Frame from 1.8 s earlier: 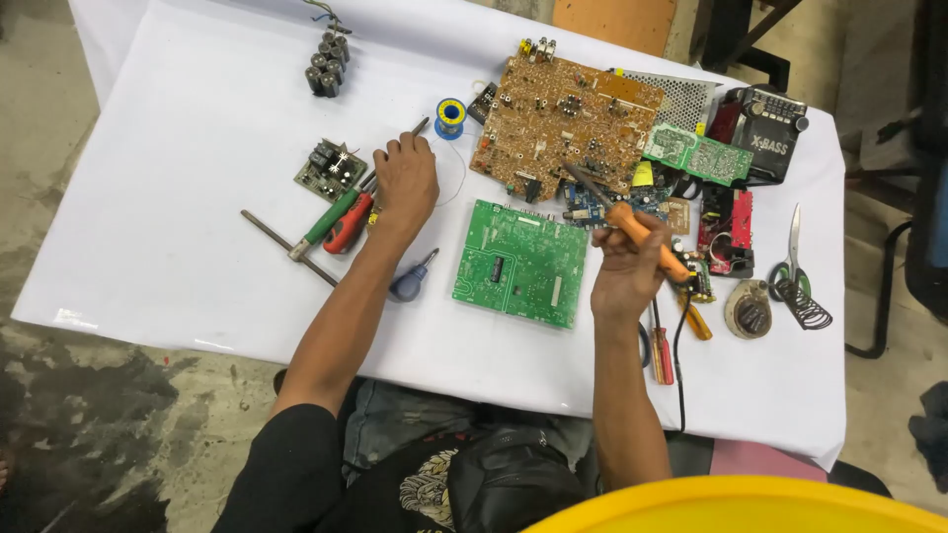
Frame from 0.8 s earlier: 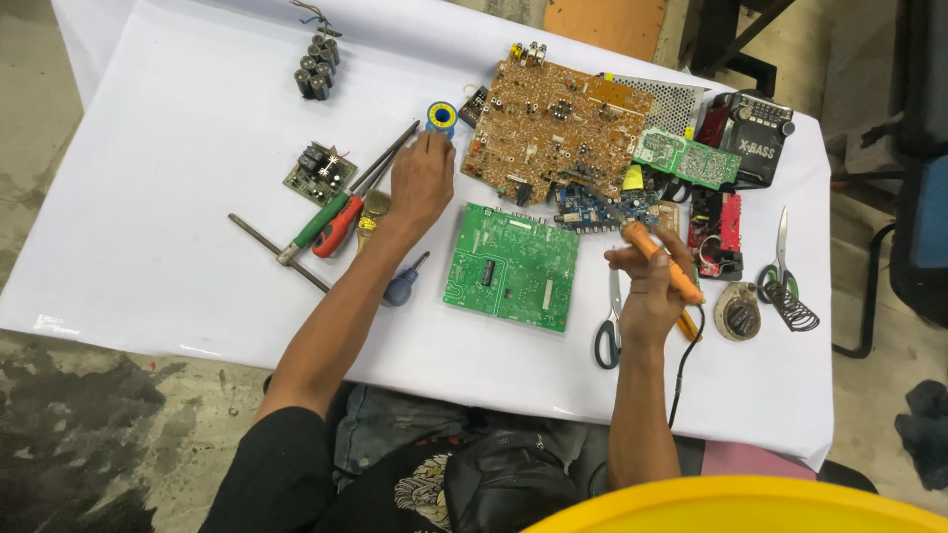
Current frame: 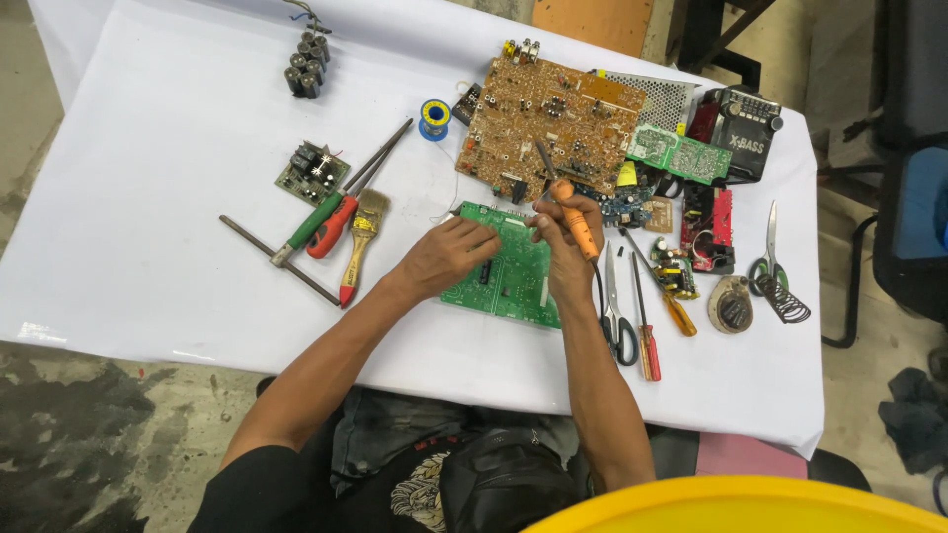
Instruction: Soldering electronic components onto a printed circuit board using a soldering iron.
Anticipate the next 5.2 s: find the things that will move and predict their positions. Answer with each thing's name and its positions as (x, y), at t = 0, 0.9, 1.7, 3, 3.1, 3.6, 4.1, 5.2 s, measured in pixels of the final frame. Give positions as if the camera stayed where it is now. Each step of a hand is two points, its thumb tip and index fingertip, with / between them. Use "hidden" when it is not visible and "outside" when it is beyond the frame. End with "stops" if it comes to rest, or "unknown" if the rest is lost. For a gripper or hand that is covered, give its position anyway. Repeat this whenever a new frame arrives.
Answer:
orange-handled soldering iron: (569, 204) (571, 224) (566, 222) (564, 224) (563, 225) (562, 233) stops
thin strand of solder wire: (456, 200) (434, 196) hidden (528, 226) (529, 228) (520, 240) (520, 240) (534, 258)
silver and blue desoldering pump: hidden (426, 239) (408, 217) (395, 230) stops
stubby blue screwdriver: hidden (418, 290) (395, 248) (396, 262) stops
left hand: (492, 244)/(498, 241) (432, 290)/(427, 263) (402, 249)/(403, 235) (528, 233)/(532, 224) (529, 234)/(530, 230) (515, 241)/(517, 237) (514, 238)/(514, 237) (541, 268)/(524, 269)
right hand: (542, 216)/(567, 202) (542, 224)/(565, 220) (536, 222)/(555, 219) (540, 227)/(558, 224) (539, 229)/(558, 225) (538, 238)/(547, 227) (529, 242)/(535, 234) (535, 240)/(542, 228)

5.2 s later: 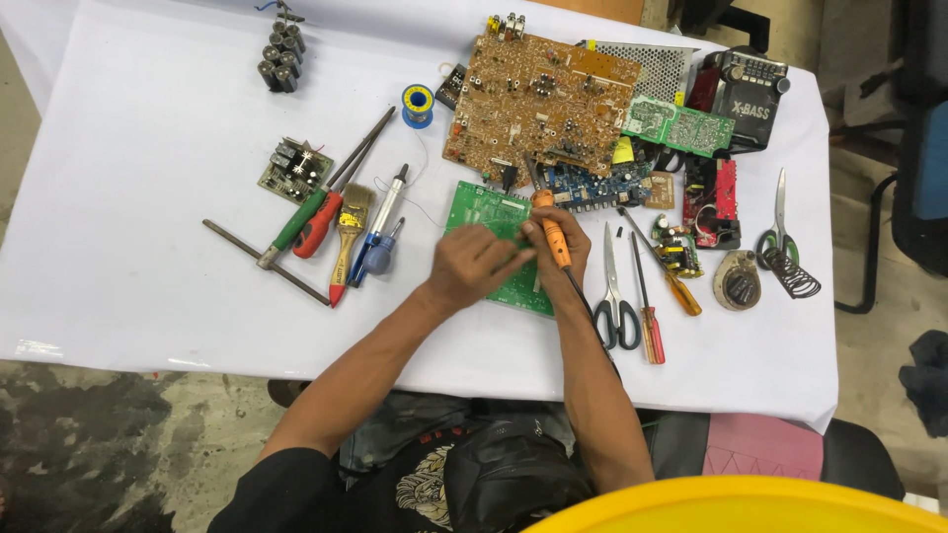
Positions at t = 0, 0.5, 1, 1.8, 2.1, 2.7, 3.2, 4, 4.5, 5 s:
orange-handled soldering iron: (548, 215) (543, 219) (573, 215) (575, 234) (581, 228) (562, 242) (573, 251) (570, 253) stops
thin strand of solder wire: (523, 241) (508, 225) (447, 216) (447, 209) (448, 203) (446, 213) stops
left hand: (529, 252)/(512, 254) (511, 222)/(512, 220) (505, 216)/(508, 215) (500, 214)/(497, 214) (486, 208)/(485, 208) (489, 219)/(489, 219) (493, 226)/(492, 221) stops
right hand: (523, 223)/(530, 210) (519, 229)/(525, 221) (561, 214)/(566, 189) (599, 238)/(574, 222) (595, 235)/(580, 212) (580, 246)/(560, 228) (594, 251)/(570, 240) (588, 255)/(566, 244) (583, 255)/(561, 245) (580, 256)/(561, 246)

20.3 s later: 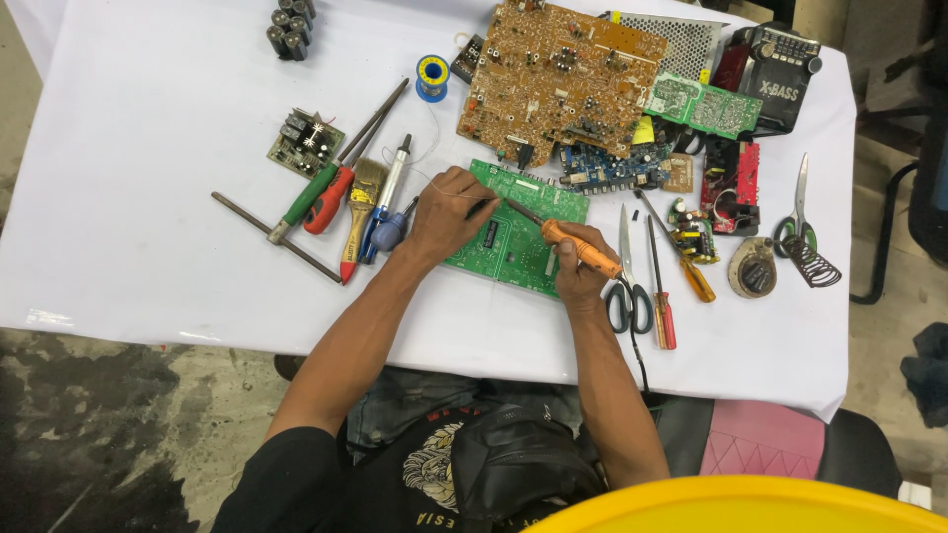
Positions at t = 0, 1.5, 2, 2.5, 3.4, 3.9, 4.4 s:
orange-handled soldering iron: (560, 235) (561, 233) (560, 233) (600, 222) (608, 223) (613, 221) (611, 237)
thin strand of solder wire: (449, 192) (452, 192) (451, 192) (451, 190) (460, 190) (476, 184) (477, 186)
left hand: (495, 200)/(492, 199) (495, 199)/(491, 198) (494, 199)/(492, 198) (494, 200)/(492, 198) (514, 204)/(512, 201) (528, 201)/(531, 198) (526, 202)/(533, 199)
right hand: (565, 236)/(557, 223) (562, 231)/(555, 224) (561, 231)/(555, 223) (626, 231)/(604, 211) (633, 229)/(609, 212) (636, 226)/(614, 208) (632, 241)/(612, 226)

